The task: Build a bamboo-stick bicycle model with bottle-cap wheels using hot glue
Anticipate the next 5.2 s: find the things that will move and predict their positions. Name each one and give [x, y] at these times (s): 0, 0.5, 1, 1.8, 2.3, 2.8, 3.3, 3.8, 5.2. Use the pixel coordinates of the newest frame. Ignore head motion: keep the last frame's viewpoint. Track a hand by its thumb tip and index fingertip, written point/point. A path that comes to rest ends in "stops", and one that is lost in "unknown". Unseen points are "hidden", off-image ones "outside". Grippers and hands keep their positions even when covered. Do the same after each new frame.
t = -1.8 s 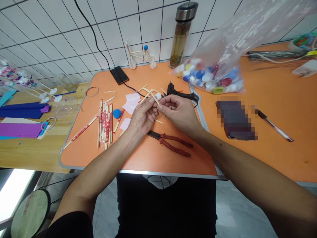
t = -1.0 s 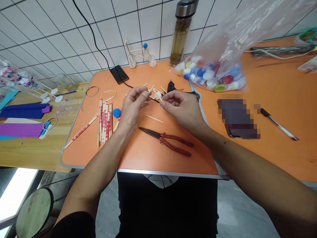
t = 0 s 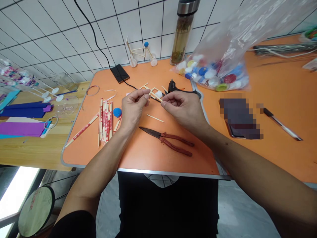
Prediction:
left hand: [152, 93]/[150, 91] [152, 95]/[151, 93] [151, 96]/[151, 94] [149, 92]/[143, 90] [146, 90]/[141, 95] [145, 91]/[140, 95] [142, 90]/[138, 93] [145, 86]/[141, 93] [150, 87]/[148, 93]
right hand: [159, 102]/[161, 104] [162, 103]/[163, 106] [162, 103]/[164, 107] [162, 102]/[162, 103] [164, 101]/[163, 103] [165, 100]/[163, 101] [165, 100]/[163, 101] [166, 100]/[163, 102] [163, 100]/[164, 101]

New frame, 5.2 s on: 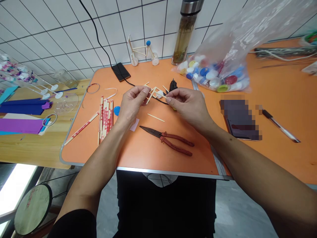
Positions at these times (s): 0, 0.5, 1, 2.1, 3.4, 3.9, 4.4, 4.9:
left hand: [152, 86]/[150, 92] [152, 87]/[150, 92] [154, 87]/[151, 93] [156, 90]/[152, 96] [156, 91]/[153, 97] [155, 91]/[152, 95] [155, 87]/[149, 95] [149, 87]/[145, 91]

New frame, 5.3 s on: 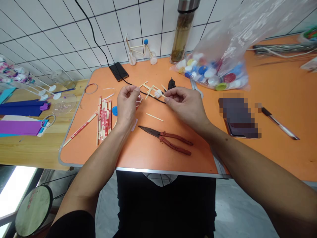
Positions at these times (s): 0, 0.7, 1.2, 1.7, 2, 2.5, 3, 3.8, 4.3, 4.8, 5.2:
L-shaped glued bamboo stick piece: [156, 90] [157, 93] [153, 92] [151, 92] [136, 84] [137, 83] [139, 84] [142, 87] [140, 84] stops
left hand: [141, 87]/[136, 91] [165, 98]/[158, 103] [166, 100]/[159, 102] [164, 97]/[156, 104] [149, 89]/[143, 97] [147, 89]/[144, 93] [148, 89]/[145, 94] [149, 92]/[147, 97] [146, 92]/[145, 97] stops
right hand: [163, 98]/[163, 98] [161, 100]/[163, 96] [162, 103]/[161, 98] [158, 104]/[159, 101] [159, 107]/[159, 100] [163, 104]/[161, 99] [165, 102]/[166, 92] [161, 99]/[164, 101] [160, 110]/[160, 112] [162, 110]/[161, 112] [161, 109]/[163, 113]

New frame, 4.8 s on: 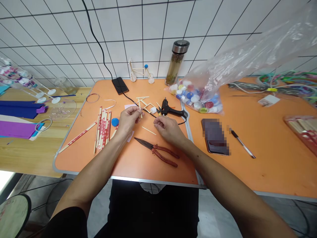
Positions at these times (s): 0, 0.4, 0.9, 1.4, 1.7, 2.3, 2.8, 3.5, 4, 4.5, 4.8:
L-shaped glued bamboo stick piece: [139, 102] [139, 102] [139, 102] [139, 102] [135, 100] [135, 96] [138, 95] [141, 103] stops
short thin bamboo stick: [149, 131] [149, 131] [149, 131] [149, 131] [149, 131] [149, 131] [149, 131] [149, 131] [148, 127] [149, 122] [150, 123]
left hand: [144, 110]/[142, 112] [144, 109]/[142, 111] [145, 109]/[142, 111] [144, 109]/[142, 111] [142, 107]/[139, 110] [137, 104]/[135, 108] [135, 105]/[135, 107] [139, 111]/[139, 113] [138, 112]/[139, 113] [137, 111]/[138, 112] [137, 111]/[137, 111]

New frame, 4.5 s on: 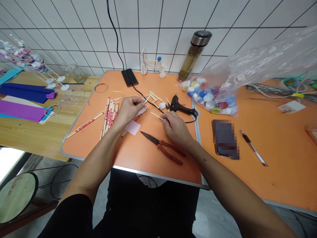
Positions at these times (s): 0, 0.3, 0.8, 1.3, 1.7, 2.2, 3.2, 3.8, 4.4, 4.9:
short thin bamboo stick: [158, 116] [160, 117] [159, 116] [160, 117] [160, 117] [161, 115] [161, 116] [158, 121] [155, 124] [157, 124]
left hand: [146, 104]/[146, 105] [146, 104]/[146, 104] [144, 105]/[145, 104] [142, 104]/[143, 103] stops

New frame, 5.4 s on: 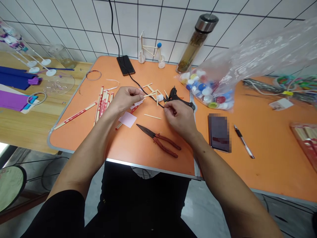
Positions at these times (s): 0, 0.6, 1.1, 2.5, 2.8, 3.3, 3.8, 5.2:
L-shaped glued bamboo stick piece: [151, 95] [161, 109] [161, 111] [168, 99] [169, 99] [168, 99] [168, 100] [168, 102]
short thin bamboo stick: [153, 117] [153, 117] [153, 117] [153, 108] [154, 108] [153, 105] [154, 104] [160, 106]
left hand: [145, 98]/[144, 99] [156, 110]/[156, 110] [156, 111]/[157, 112] [145, 109]/[149, 111] [152, 109]/[152, 108] [152, 104]/[153, 104] [157, 103]/[154, 98] [163, 105]/[159, 100]
right hand: [166, 109]/[164, 110] [167, 110]/[164, 106] [166, 112]/[162, 112] [174, 104]/[172, 102] [174, 104]/[172, 101] [174, 104]/[172, 102] [173, 104]/[171, 102] [169, 103]/[170, 102]

